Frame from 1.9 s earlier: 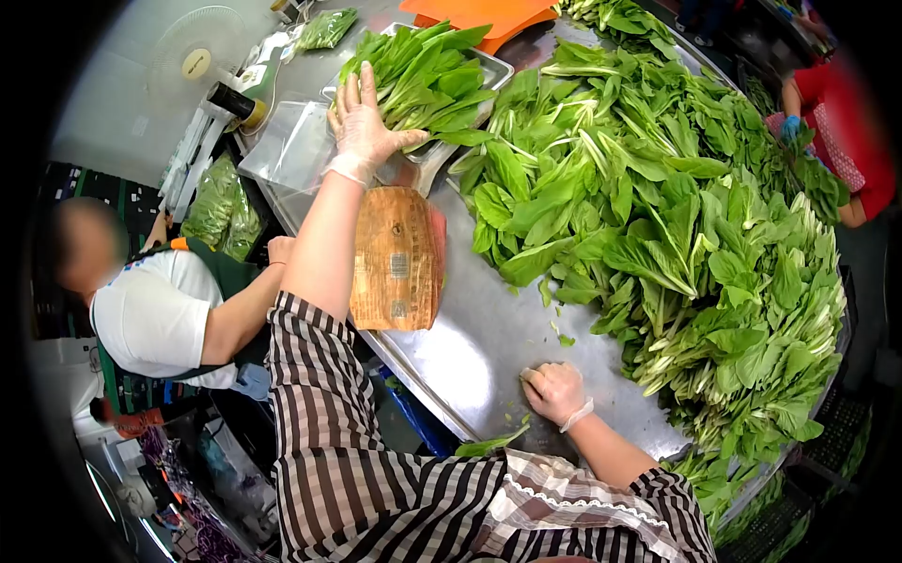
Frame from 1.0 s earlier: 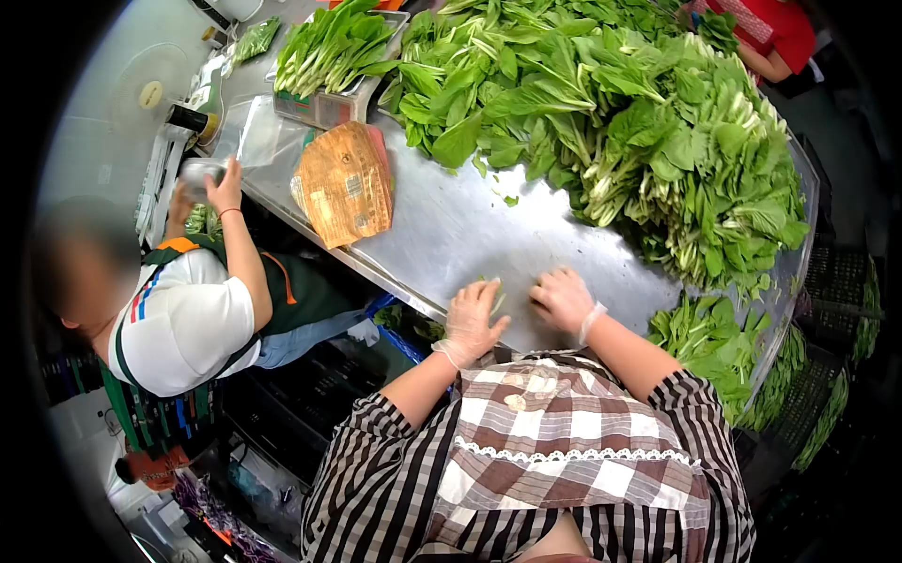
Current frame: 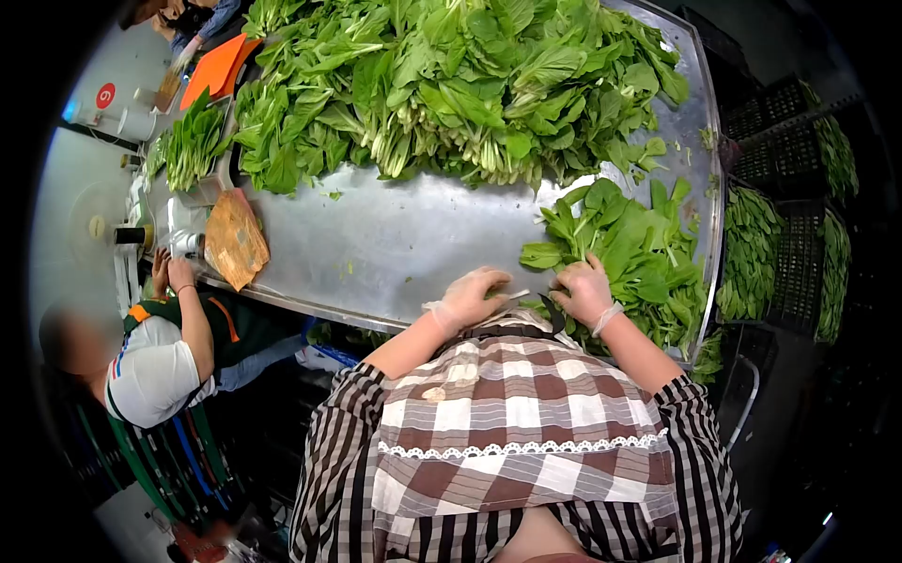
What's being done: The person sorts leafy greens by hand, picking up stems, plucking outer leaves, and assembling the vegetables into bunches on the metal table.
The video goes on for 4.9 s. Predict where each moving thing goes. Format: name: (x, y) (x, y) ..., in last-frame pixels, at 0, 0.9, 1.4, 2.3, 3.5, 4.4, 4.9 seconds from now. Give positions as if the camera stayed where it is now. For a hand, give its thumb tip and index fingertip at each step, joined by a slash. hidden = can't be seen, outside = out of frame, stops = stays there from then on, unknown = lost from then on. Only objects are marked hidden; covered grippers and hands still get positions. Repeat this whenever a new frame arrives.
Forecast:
single green leaf: (496, 300) (475, 305) (478, 305) (518, 254) hidden hidden hidden
loose handful of leafy greens: hidden (350, 104) (352, 192) (382, 199) (353, 199) stops
fan-shaped bunch of leafy greens: hidden hidden hidden hidden (367, 250) (339, 244) (362, 247)
left hand: (503, 298)/(507, 278) (390, 162)/(355, 121) (395, 241)/(360, 206) (400, 219)/(397, 226) (398, 263)/(401, 253) (356, 238)/(364, 239) (385, 249)/(391, 246)
right hand: (558, 295)/(559, 288) (527, 294)/(535, 283) (520, 294)/(516, 277) (515, 252)/(517, 238) (428, 239)/(441, 249) (391, 246)/(408, 238) (424, 255)/(430, 258)

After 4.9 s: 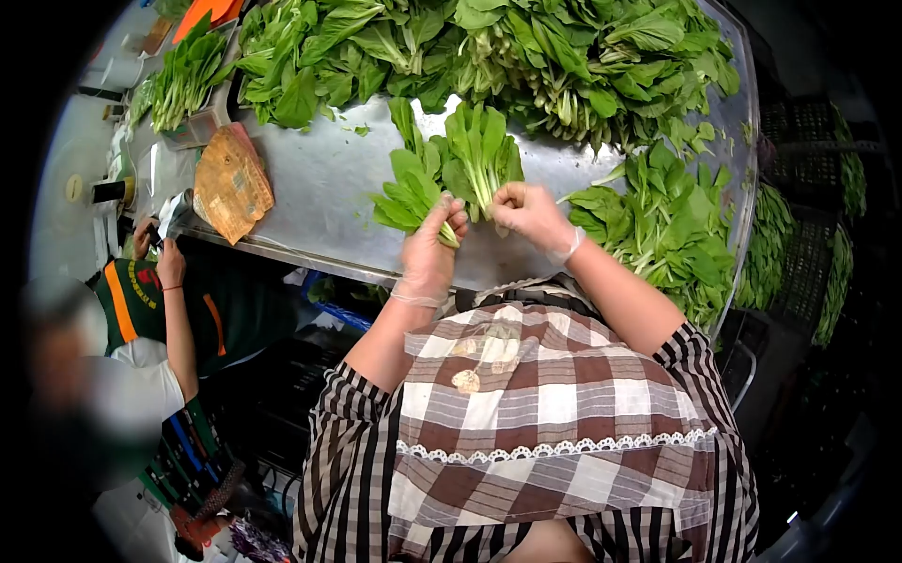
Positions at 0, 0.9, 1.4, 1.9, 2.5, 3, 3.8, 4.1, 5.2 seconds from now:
fan-shaped bunch of leafy greens: (413, 197) (420, 190) (396, 181) (408, 186) (448, 176) (461, 175) (418, 190) (403, 197) (399, 193)
long-stemmed green leaf: hidden hidden hidden hidden hidden (507, 173) (563, 133) (628, 167) (628, 167)
left hand: (444, 201)/(447, 197) (457, 204)/(447, 189) (437, 188)/(429, 180) (451, 201)/(441, 192) (479, 209)/(469, 192) (490, 220)/(477, 197) (453, 215)/(455, 205) (430, 210)/(439, 209) (427, 214)/(429, 207)
right hand: (489, 211)/(494, 214) (477, 228)/(481, 221) (503, 212)/(513, 210) (501, 206)/(498, 211) (494, 229)/(500, 228) (491, 232)/(506, 230) (547, 206)/(559, 207) (496, 203)/(509, 200) (554, 193)/(566, 190)

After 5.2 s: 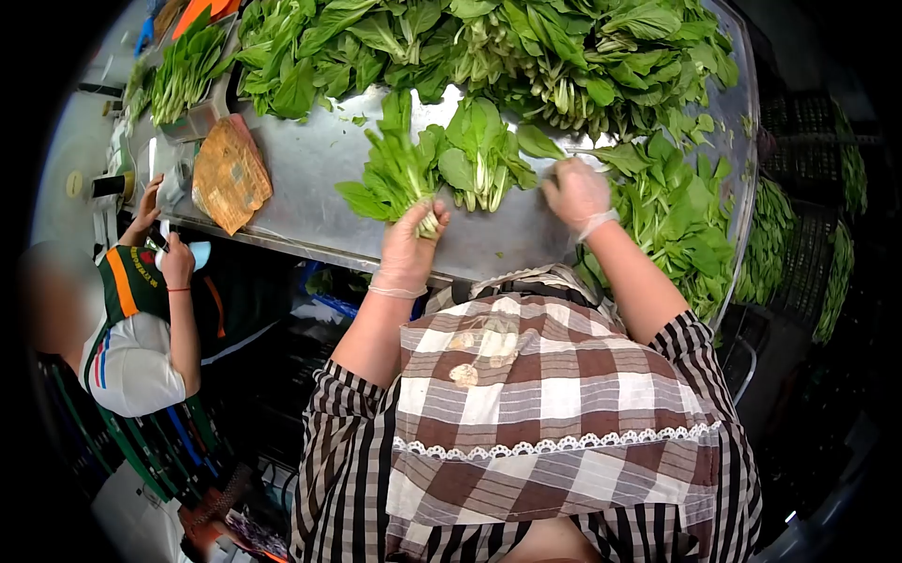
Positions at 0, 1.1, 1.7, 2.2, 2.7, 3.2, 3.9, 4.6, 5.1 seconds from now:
fan-shaped bunch of leafy greens: (396, 182) (442, 173) (391, 172) (399, 178) (401, 171) (407, 170) (443, 166) (404, 163) (388, 169)
left hand: (424, 202)/(425, 196) (470, 210)/(464, 193) (418, 195)/(418, 185) (423, 201)/(424, 195) (428, 198)/(429, 190) (445, 197)/(442, 186) (467, 205)/(457, 180) (440, 189)/(442, 180) (417, 193)/(419, 185)
right hand: (548, 182)/(560, 179) (489, 209)/(486, 223) (503, 194)/(505, 198) (484, 195)/(502, 191) (487, 187)/(498, 189) (493, 202)/(495, 205) (473, 217)/(481, 224) (528, 172)/(519, 176) (487, 205)/(502, 204)

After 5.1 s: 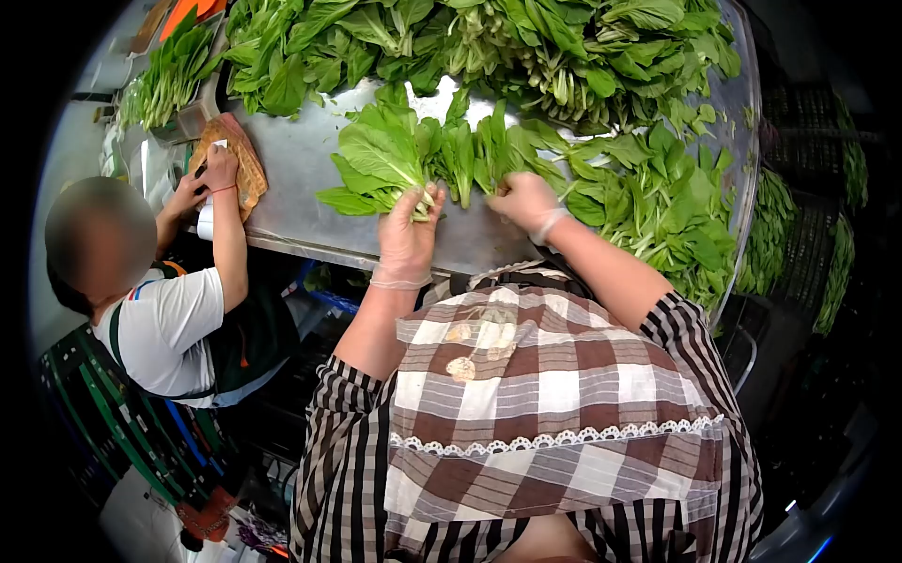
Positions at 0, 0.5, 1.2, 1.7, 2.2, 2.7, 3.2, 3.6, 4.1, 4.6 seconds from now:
fan-shaped bunch of leafy greens: (383, 166) (454, 165) (393, 164) (398, 158) (439, 163) (463, 163) (387, 154) (371, 167) (386, 163) (390, 138)
small leafy sprig: hidden hidden (481, 146) (481, 146) (481, 146) (481, 146) (481, 146) (472, 150) (495, 156) (746, 250)
left hand: (414, 189)/(416, 181) (477, 207)/(472, 185) (422, 184)/(426, 183) (425, 183)/(430, 186) (476, 201)/(479, 186) (487, 206)/(483, 190) (428, 176)/(430, 170) (404, 187)/(408, 182) (421, 186)/(424, 181) (391, 156)/(397, 154)
right hand: (486, 200)/(501, 198) (484, 214)/(483, 214) (494, 198)/(513, 195) (518, 193)/(524, 203) (510, 212)/(504, 221) (488, 218)/(495, 227) (529, 172)/(521, 180) (464, 202)/(482, 207) (493, 205)/(503, 210) (702, 244)/(697, 242)

